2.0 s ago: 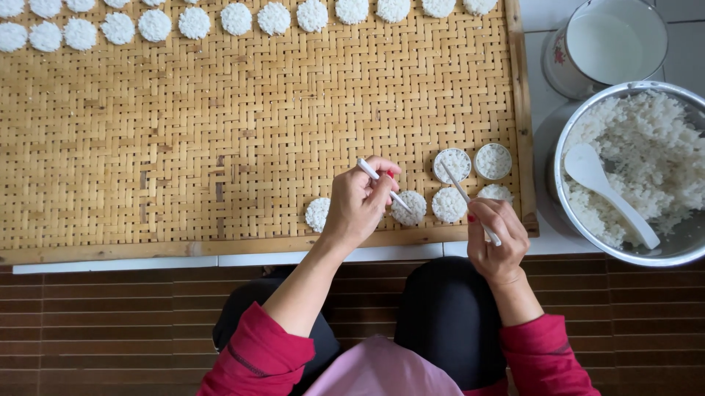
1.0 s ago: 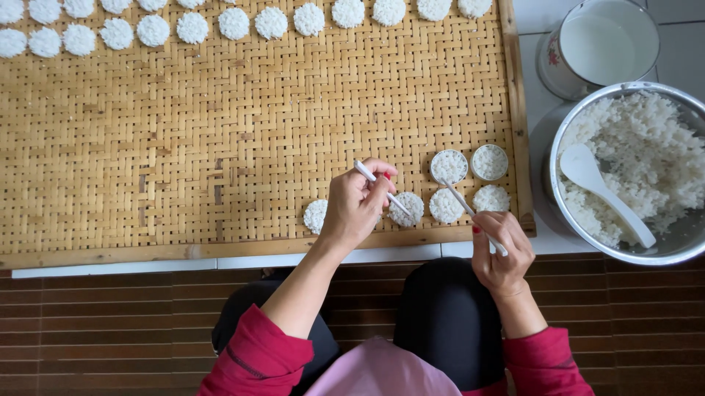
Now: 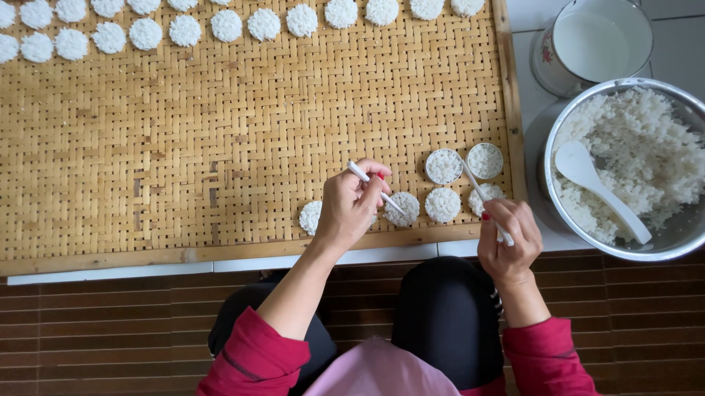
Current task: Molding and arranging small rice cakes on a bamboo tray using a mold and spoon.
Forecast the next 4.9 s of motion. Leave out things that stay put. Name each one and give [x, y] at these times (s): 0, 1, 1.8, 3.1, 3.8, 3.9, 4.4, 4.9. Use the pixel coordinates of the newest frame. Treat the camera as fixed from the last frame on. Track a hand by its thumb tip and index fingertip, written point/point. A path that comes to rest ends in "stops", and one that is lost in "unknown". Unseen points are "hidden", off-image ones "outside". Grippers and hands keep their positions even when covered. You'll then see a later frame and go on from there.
white chopstick: [485, 200] [476, 200] [483, 210] [489, 204] [478, 205] [473, 202] [471, 206] [466, 185]
right hand: [487, 209]/[481, 206] [476, 201]/[469, 200] [486, 215]/[478, 211] [493, 213]/[486, 209] [480, 206]/[471, 204] [477, 207]/[469, 205] [473, 205]/[466, 206] [469, 188]/[461, 184]

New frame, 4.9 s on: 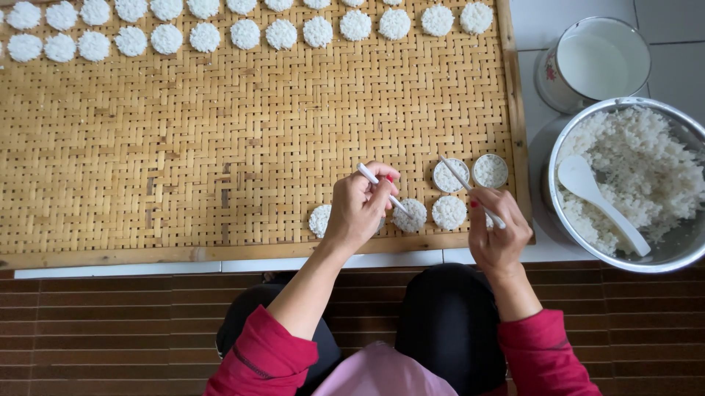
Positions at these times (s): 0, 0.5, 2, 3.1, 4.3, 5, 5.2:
white chopstick: [384, 190] [383, 187] [399, 165] [421, 182] [413, 262] [380, 214] [382, 215]
white chopstick: [471, 191] [471, 182] [470, 179] [488, 208] [468, 243] [381, 163] [383, 163]
small white ring mold: [490, 172] [490, 172] [490, 172] [490, 172] [490, 172] [515, 168] [514, 167]
left hand: [386, 183]/[398, 181] [386, 179]/[398, 179] [404, 162]/[410, 161] [425, 179]/[436, 177] [442, 251]/[437, 258] [392, 184]/[396, 194] [392, 184]/[397, 193]
right hand: [475, 194]/[467, 191] [480, 184]/[469, 184] [481, 179]/[471, 177] [490, 207]/[481, 207] [457, 247]/[456, 238] [506, 185]/[524, 145] [500, 181]/[527, 142]

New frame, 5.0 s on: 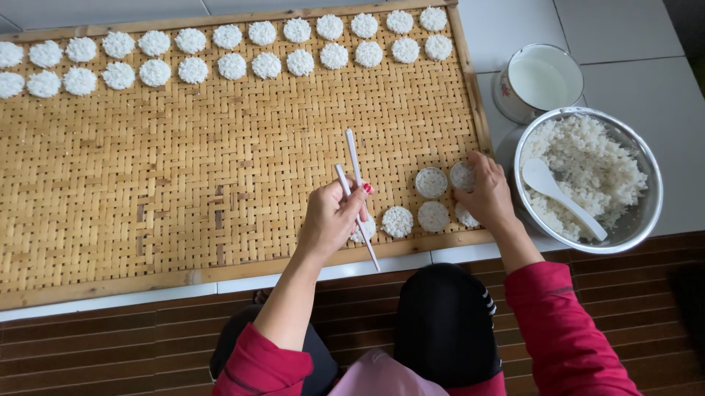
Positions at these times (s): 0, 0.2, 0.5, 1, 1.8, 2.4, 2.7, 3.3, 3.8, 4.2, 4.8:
white chopstick: [358, 217] [359, 218] [359, 217] [359, 214] [360, 214] [358, 211] [350, 205] [336, 198] stops
white chopstick: [356, 171] [358, 171] [359, 170] [359, 170] [361, 169] [360, 168] [347, 160] [328, 154] [329, 151] [324, 158] [324, 157]
small white ring mold: [464, 176] [463, 176] [462, 176] [463, 175] [463, 175] [464, 173] [436, 179] [390, 183] [395, 177] stops
white plastic rice spoon: [560, 196] [560, 196] [560, 196] [560, 196] [560, 196] [560, 196] [560, 196] [560, 196] [560, 196] [562, 189] [631, 142]
left hand: [367, 188]/[370, 198] [367, 188]/[371, 198] [368, 187]/[371, 194] [368, 186]/[372, 193] [369, 184]/[372, 192] [366, 183]/[370, 191] [356, 176]/[361, 186] [339, 167]/[347, 175] [341, 169]/[350, 174] [333, 172]/[344, 175] [334, 170]/[344, 172]
right hand: [458, 192]/[469, 157] [453, 189]/[471, 155] [456, 191]/[467, 153] [455, 187]/[467, 156] [452, 188]/[470, 162] [454, 188]/[473, 158] [432, 186]/[449, 152] [380, 199]/[393, 154] [553, 182]/[563, 167] [570, 205]/[574, 190] [637, 160]/[634, 156]

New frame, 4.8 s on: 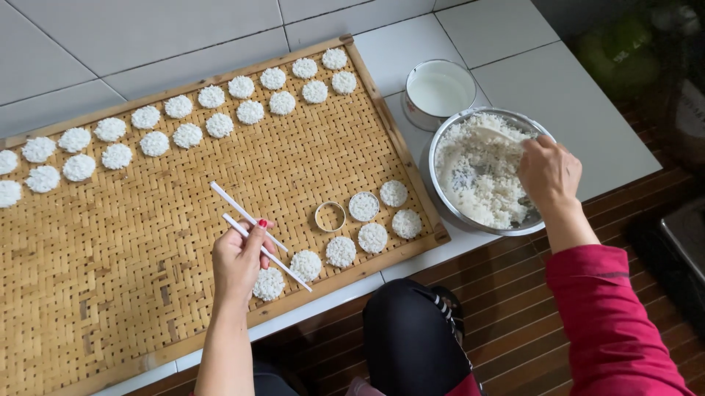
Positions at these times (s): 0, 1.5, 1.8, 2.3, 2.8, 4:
white plastic rice spoon: [504, 139] [489, 166] [506, 163] [485, 185] [480, 198] [479, 187]
right hand: [529, 148]/[526, 145] [515, 173]/[509, 177] [520, 181]/[522, 179] [494, 198]/[495, 190] [492, 213]/[491, 203] [500, 206]/[499, 196]

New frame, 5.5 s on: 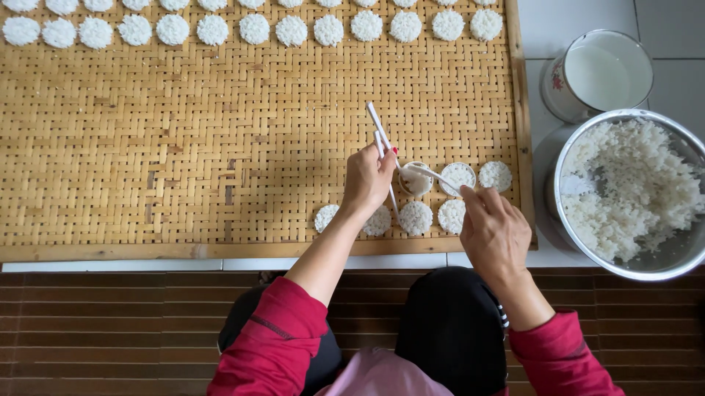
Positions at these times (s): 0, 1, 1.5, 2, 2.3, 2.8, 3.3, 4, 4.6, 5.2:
white chopstick: [388, 176] [388, 184] [426, 179] [400, 170] [398, 171] [395, 170] stops
white chopstick: [387, 141] [386, 147] [441, 166] [493, 198] [473, 195] [466, 196] [458, 192] [446, 195] stops
white plastic rice spoon: [433, 177] [615, 214] [594, 219] stops
left hand: [390, 151]/[392, 154] [394, 158]/[397, 163] [436, 180]/[434, 183] [414, 165]/[422, 150] [409, 164]/[416, 156] [405, 162]/[411, 157] [402, 158]/[409, 154] [401, 156]/[406, 157] stops
right hand: [473, 202]/[462, 189] [627, 241]/[632, 225] [460, 190]/[466, 158] [502, 192]/[483, 193] [483, 191]/[467, 194] [480, 192]/[462, 195] [470, 190]/[456, 190] [452, 193]/[441, 192] [454, 195]/[445, 194] [457, 199]/[447, 200]

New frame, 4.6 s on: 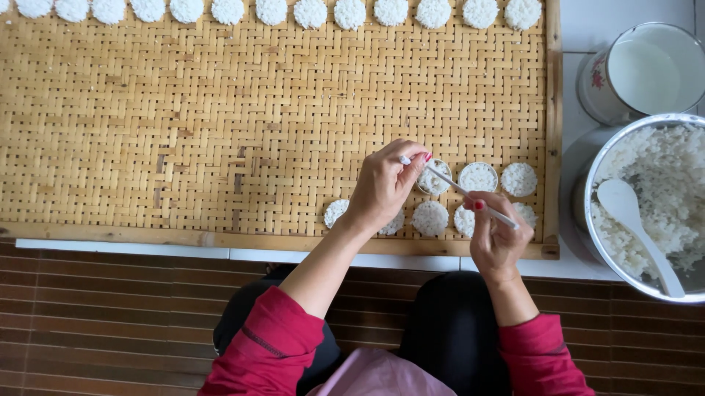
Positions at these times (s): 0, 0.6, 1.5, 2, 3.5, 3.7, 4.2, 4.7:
white chopstick: [470, 196] [470, 201] [470, 199] [465, 201] [482, 212] [480, 211] [497, 210] [480, 205]
right hand: [479, 197]/[469, 194] [482, 203]/[470, 201] [476, 201]/[464, 199] [472, 204]/[459, 204] [500, 213]/[483, 212] [497, 211]/[480, 208] [510, 212]/[492, 208] [496, 208]/[481, 204]

